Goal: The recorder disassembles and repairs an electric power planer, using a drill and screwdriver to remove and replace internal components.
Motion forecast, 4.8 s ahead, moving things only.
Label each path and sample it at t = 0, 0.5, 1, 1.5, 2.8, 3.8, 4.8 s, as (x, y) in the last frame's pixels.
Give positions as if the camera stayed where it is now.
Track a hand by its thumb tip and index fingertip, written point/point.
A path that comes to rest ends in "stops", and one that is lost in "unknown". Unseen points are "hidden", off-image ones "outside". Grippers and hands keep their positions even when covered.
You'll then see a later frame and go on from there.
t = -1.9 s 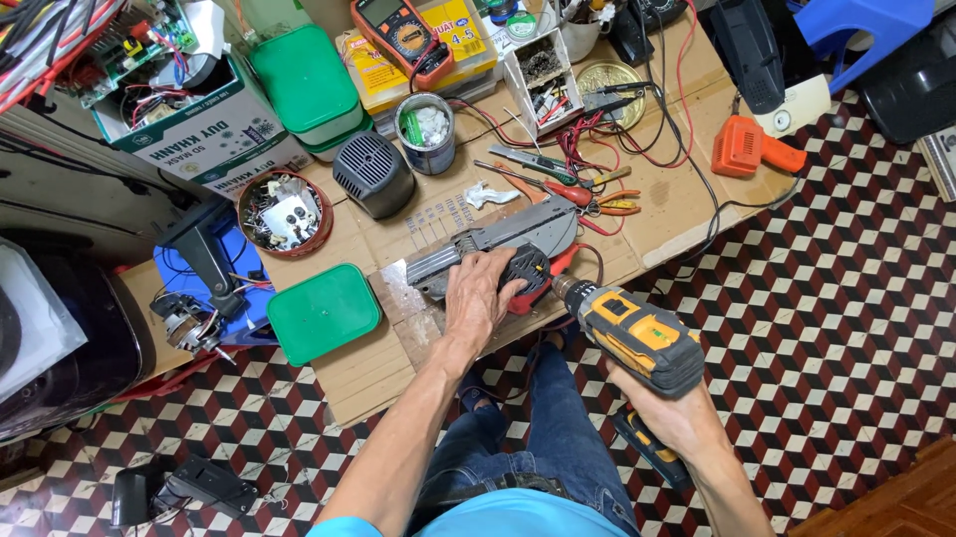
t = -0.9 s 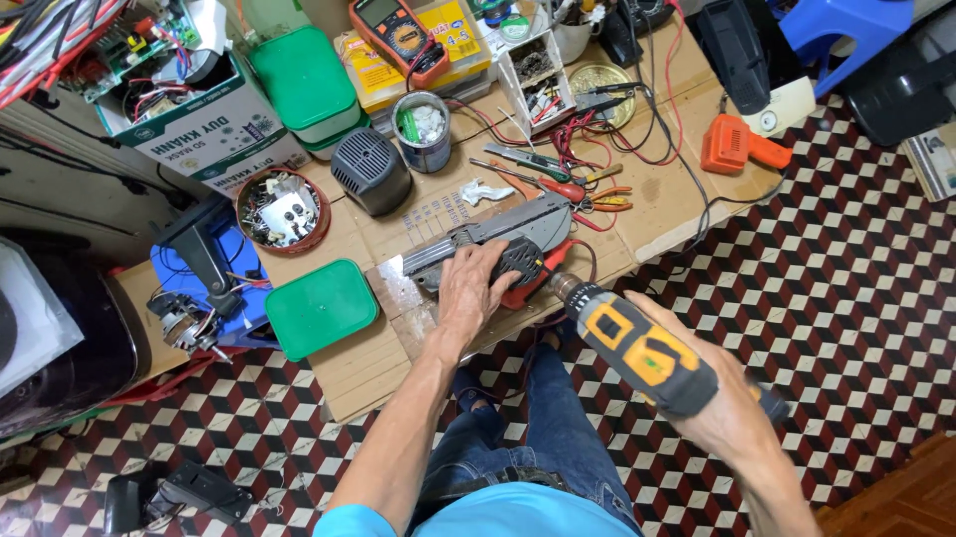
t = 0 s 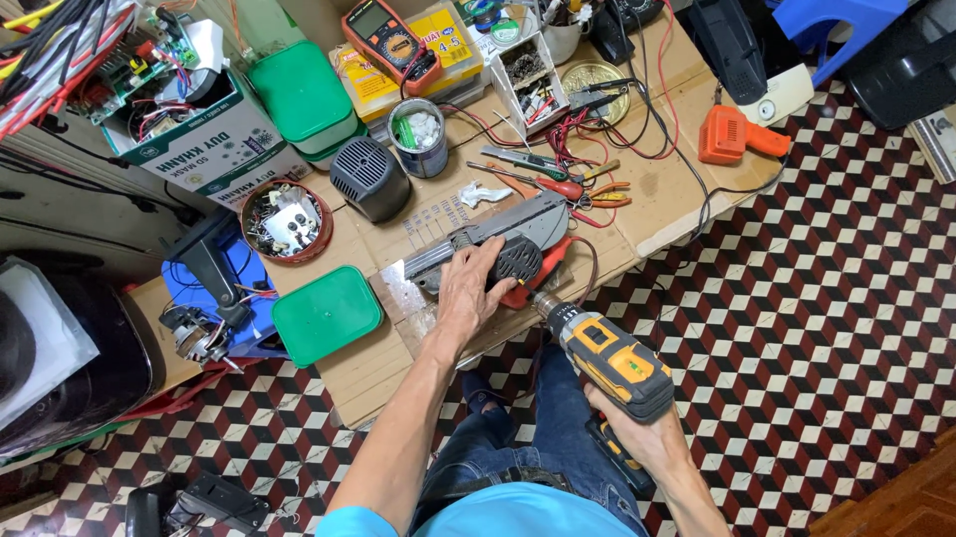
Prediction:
yellow and black cordless drill: (609, 362) (608, 364) (597, 363) (598, 367) (589, 365) (592, 357) (627, 340)
right hand: (587, 393)/(586, 375) (586, 393)/(586, 376) (578, 396)/(585, 325) (585, 406)/(592, 365) (576, 392)/(582, 314) (581, 391)/(586, 307) (607, 379)/(615, 334)

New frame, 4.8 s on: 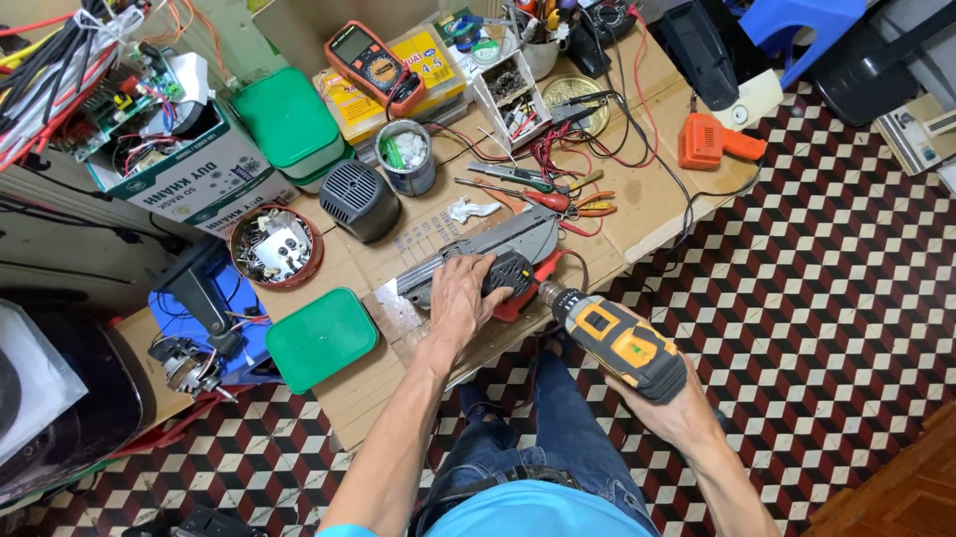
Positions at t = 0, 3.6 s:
yellow and black cordless drill: (621, 343) (676, 232)
grey and red electric planer: (488, 260) (436, 292)
left hand: (510, 299)/(492, 256) (637, 328)/(628, 308)
right hand: (604, 383)/(609, 338) (651, 275)/(668, 269)

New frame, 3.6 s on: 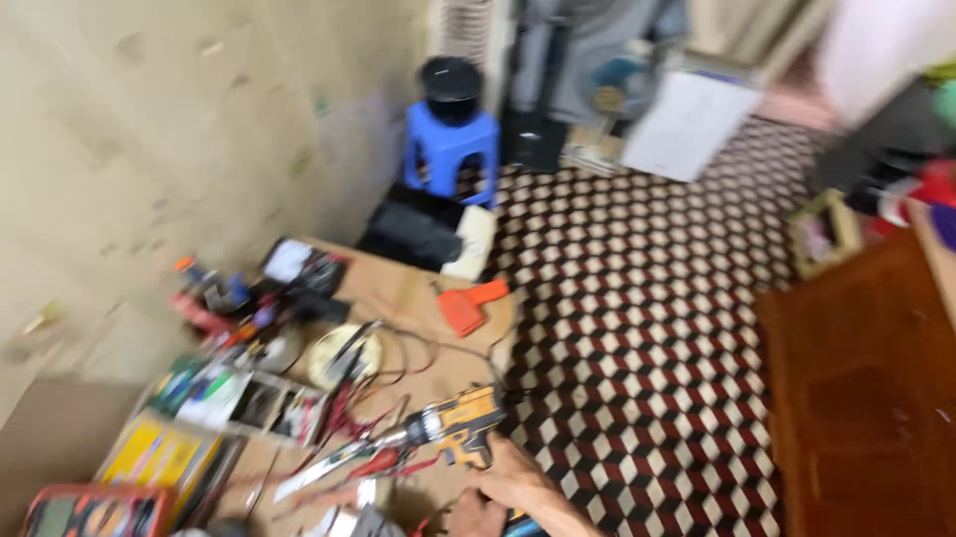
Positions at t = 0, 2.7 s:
yellow and black cordless drill: (456, 421) (386, 430)
left hand: (502, 494)/(486, 473) outside
right hand: (464, 478)/(476, 449) (343, 517)/(337, 506)

